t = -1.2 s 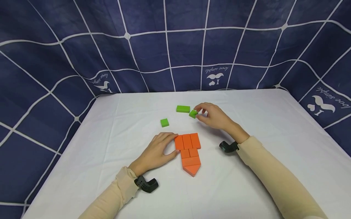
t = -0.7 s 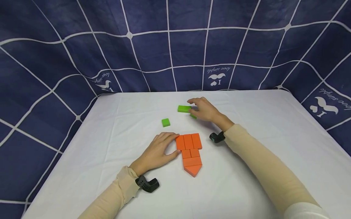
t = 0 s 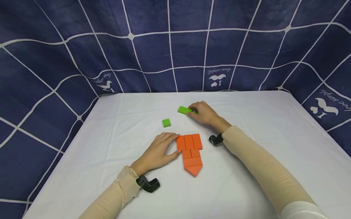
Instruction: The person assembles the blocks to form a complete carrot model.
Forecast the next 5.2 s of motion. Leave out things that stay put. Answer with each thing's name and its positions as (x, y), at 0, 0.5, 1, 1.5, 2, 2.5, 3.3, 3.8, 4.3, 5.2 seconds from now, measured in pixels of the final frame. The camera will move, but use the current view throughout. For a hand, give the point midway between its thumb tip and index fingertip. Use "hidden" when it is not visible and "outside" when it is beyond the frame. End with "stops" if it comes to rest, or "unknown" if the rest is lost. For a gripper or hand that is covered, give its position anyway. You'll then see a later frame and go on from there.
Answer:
long green rectangular block: (185, 111) (186, 113) (187, 118) (187, 128) (187, 131) stops
small green square block: (196, 113) (196, 113) (196, 113) (196, 113) (196, 113) (196, 113) (197, 115) (197, 114) (194, 118) (194, 124)
right hand: (186, 111) (187, 113) (189, 118) (190, 128) (190, 132) (190, 131) (198, 114) (197, 115) (194, 118) (192, 125)

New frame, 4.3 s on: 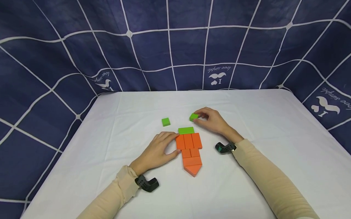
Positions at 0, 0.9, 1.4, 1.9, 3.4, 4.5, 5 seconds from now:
small green square block: (194, 117) (193, 123) stops
right hand: (193, 117) (191, 124) (192, 124) (192, 123) (196, 137) stops

